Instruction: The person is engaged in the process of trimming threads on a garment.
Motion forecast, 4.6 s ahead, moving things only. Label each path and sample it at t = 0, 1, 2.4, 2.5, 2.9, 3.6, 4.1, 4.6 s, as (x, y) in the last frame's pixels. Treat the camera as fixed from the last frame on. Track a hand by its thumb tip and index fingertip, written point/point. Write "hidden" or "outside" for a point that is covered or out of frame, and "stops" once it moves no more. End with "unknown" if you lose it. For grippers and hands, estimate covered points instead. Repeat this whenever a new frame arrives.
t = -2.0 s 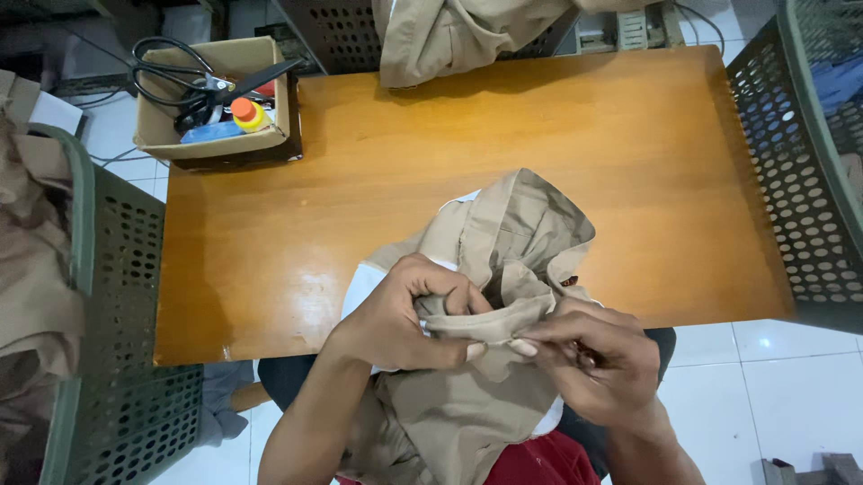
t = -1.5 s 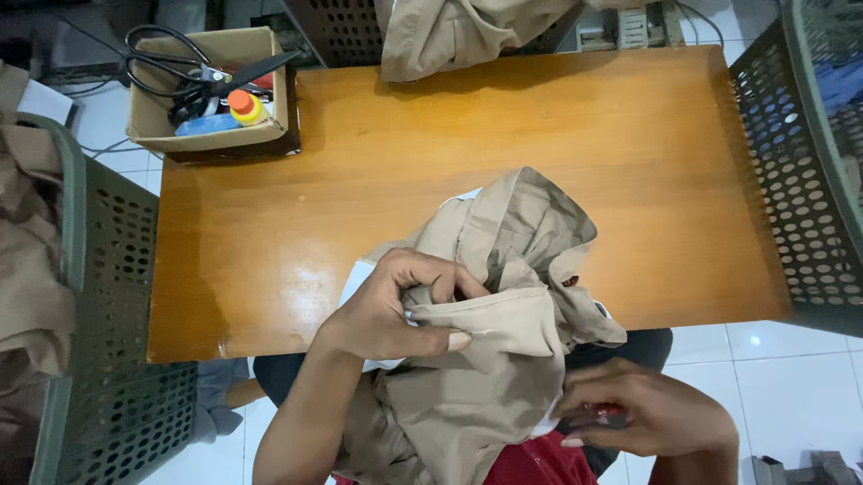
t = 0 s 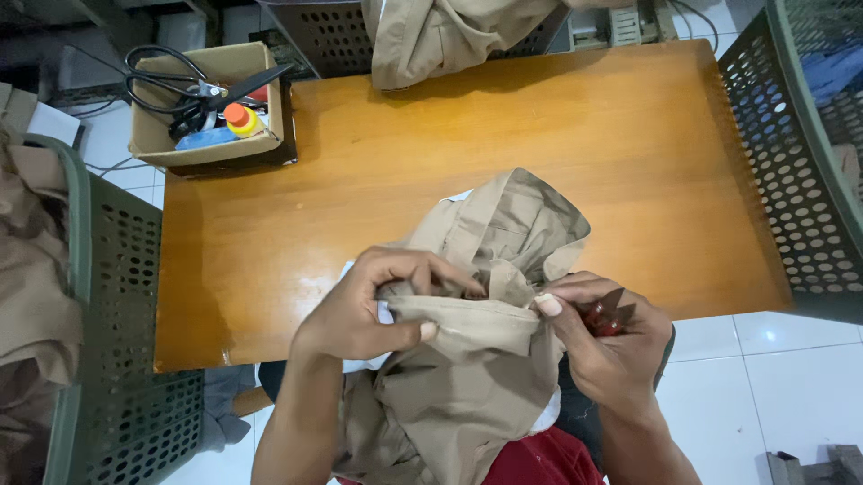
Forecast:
red thread snips: (605, 317) (608, 289) (565, 359) (566, 359) (556, 350) (556, 347) (586, 335) (635, 318)
left hand: (442, 327)/(408, 309) (484, 292)/(498, 300) (515, 341)/(513, 331) (514, 338)/(512, 331) (518, 337)/(515, 333) (519, 337)/(513, 331) (512, 336)/(506, 326) (458, 323)/(437, 313)
right hand: (543, 297)/(550, 305) (543, 273)/(551, 268) (534, 340)/(534, 328) (532, 339)/(532, 327) (537, 337)/(533, 328) (537, 332)/(537, 330) (533, 339)/(543, 280) (590, 312)/(601, 335)

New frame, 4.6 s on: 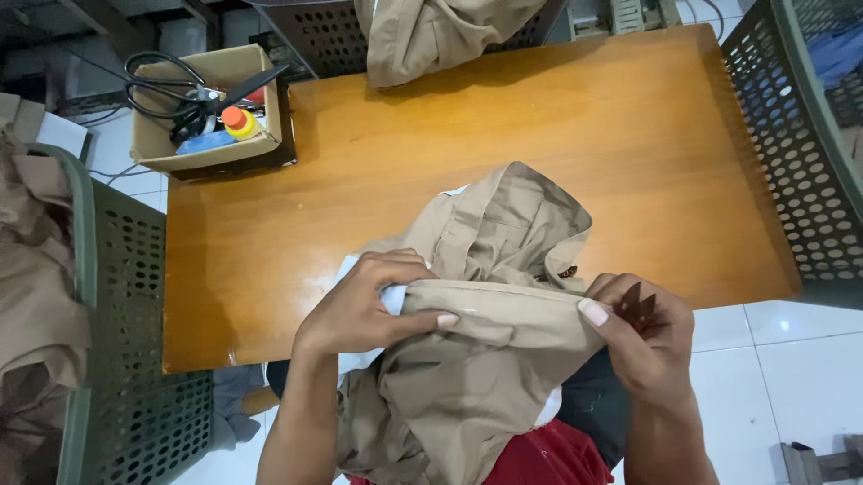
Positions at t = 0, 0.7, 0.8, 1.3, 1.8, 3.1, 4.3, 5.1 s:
red thread snips: (634, 310) (572, 318) (571, 320) (569, 340) (619, 395) (590, 332) (568, 340) (561, 324)
left hand: (455, 319)/(435, 310) (420, 329)/(443, 318) (409, 328)/(439, 320) (431, 323)/(409, 327) (431, 317)/(407, 324) (492, 345)/(498, 325) (491, 323)/(497, 324) (494, 327)/(495, 319)
right hand: (588, 305)/(601, 328) (507, 319)/(508, 294) (502, 323)/(505, 305) (515, 323)/(516, 324) (567, 423)/(579, 419) (525, 319)/(536, 312) (531, 319)/(510, 325) (526, 307)/(519, 309)

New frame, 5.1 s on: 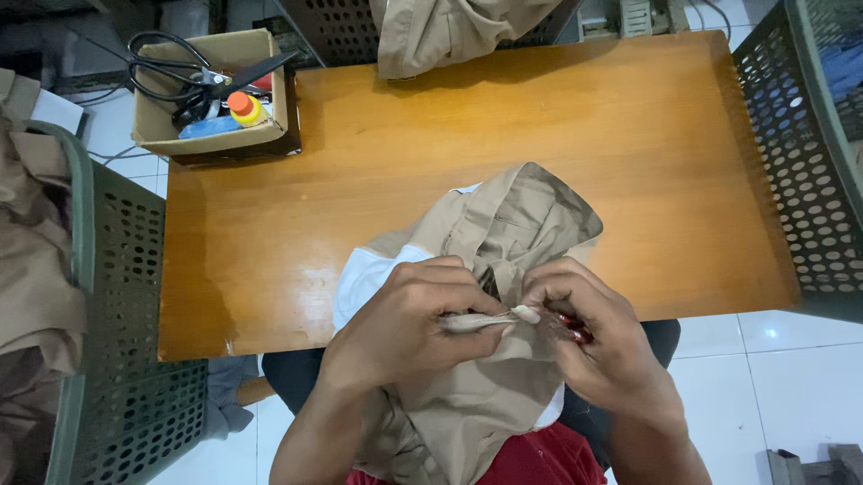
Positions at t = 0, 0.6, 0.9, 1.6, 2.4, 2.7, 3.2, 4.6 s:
khaki trousers with white pocket lining: (479, 323) (492, 338) (495, 336) (485, 333) (499, 334) (502, 340) (495, 344) (468, 335)
red thread snips: (572, 327) (595, 314) (587, 318) (586, 333) (591, 354) (587, 348) (569, 328) (565, 317)
left hand: (506, 328)/(507, 319) (502, 305)/(504, 301) (491, 309)/(490, 306) (451, 333)/(466, 325) (494, 342)/(498, 337) (491, 329)/(496, 324) (492, 317)/(493, 313) (436, 279)/(442, 279)
right hand: (537, 308)/(530, 310) (534, 316)/(529, 295) (533, 327)/(527, 293) (525, 342)/(531, 336) (523, 346)/(535, 334) (561, 350)/(548, 301) (538, 330)/(535, 318) (497, 315)/(496, 288)

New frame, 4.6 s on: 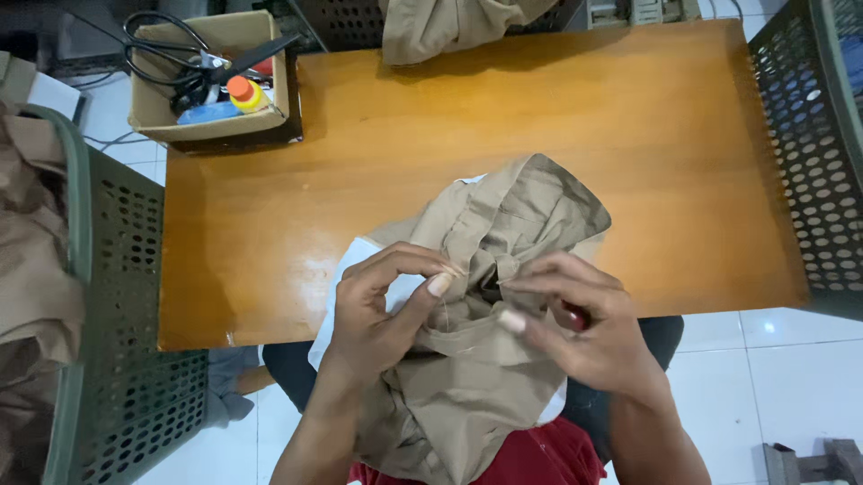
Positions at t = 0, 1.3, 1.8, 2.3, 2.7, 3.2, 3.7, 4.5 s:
red thread snips: (574, 317) (585, 351) (556, 349) (555, 356) (551, 347) (590, 362) (591, 380) (592, 384)
left hand: (443, 276)/(448, 275) (498, 339)/(489, 327) (506, 355)/(509, 339) (506, 355)/(507, 344) (503, 356)/(509, 342) (483, 350)/(496, 340) (473, 349)/(477, 339) (448, 294)/(445, 292)
right hand: (504, 313)/(504, 285) (551, 339)/(555, 314) (550, 355)/(558, 336) (550, 355)/(550, 337) (546, 350)/(551, 336) (566, 360)/(569, 330) (534, 370)/(542, 361) (538, 372)/(551, 351)

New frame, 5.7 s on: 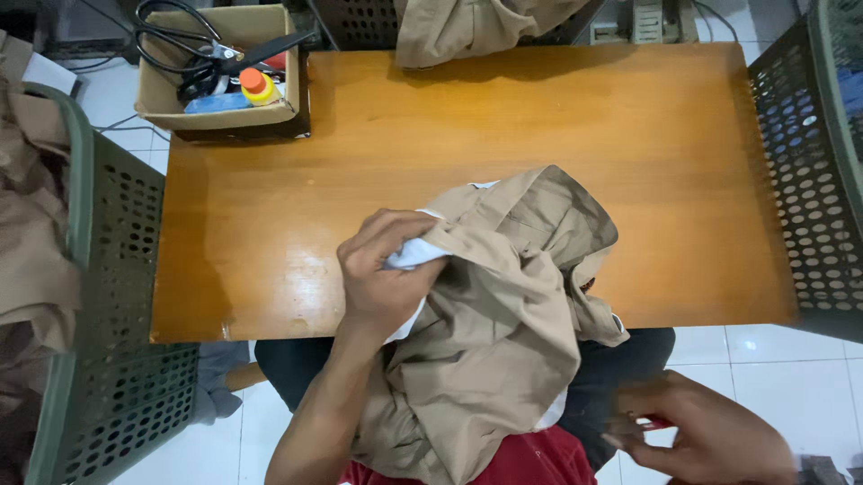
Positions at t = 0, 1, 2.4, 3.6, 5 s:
khaki trousers with white pocket lining: (479, 323) (489, 336) (485, 340) (495, 339) (488, 353)
red thread snips: (650, 423) (640, 336) (666, 352) (614, 331) (621, 375)
left hand: (445, 240)/(437, 227) (482, 287)/(497, 232) (459, 298)/(437, 300) (482, 301)/(490, 309) (492, 325)/(543, 286)
right hand: (612, 434)/(654, 440) (582, 324)/(601, 342) (617, 313)/(635, 302) (575, 302)/(580, 277) (554, 360)/(559, 364)

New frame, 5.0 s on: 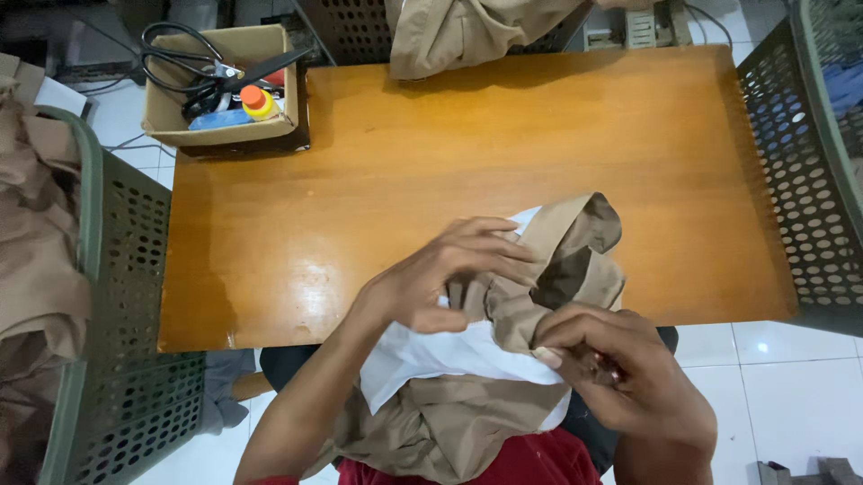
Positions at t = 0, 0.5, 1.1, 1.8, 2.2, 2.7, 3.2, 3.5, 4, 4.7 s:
red thread snips: (607, 368) (638, 341) (653, 308) (644, 296) (616, 309) (596, 336) (610, 332) (610, 329) (574, 321) (562, 315)
left hand: (482, 322)/(532, 284) (473, 258)/(486, 253) (468, 271)/(482, 252) (475, 245)/(487, 222) (514, 268)/(516, 244) (519, 276)/(497, 258) (520, 296)/(504, 260) (526, 309)/(504, 263) (527, 307)/(492, 267) (530, 309)/(479, 269)
right hand: (542, 355)/(547, 359) (584, 326)/(589, 334) (597, 297)/(593, 302) (588, 285)/(587, 292) (551, 301)/(554, 281) (531, 312)/(535, 285) (543, 308)/(554, 303) (555, 309)/(555, 295) (576, 327)/(575, 301) (567, 318)/(563, 308)

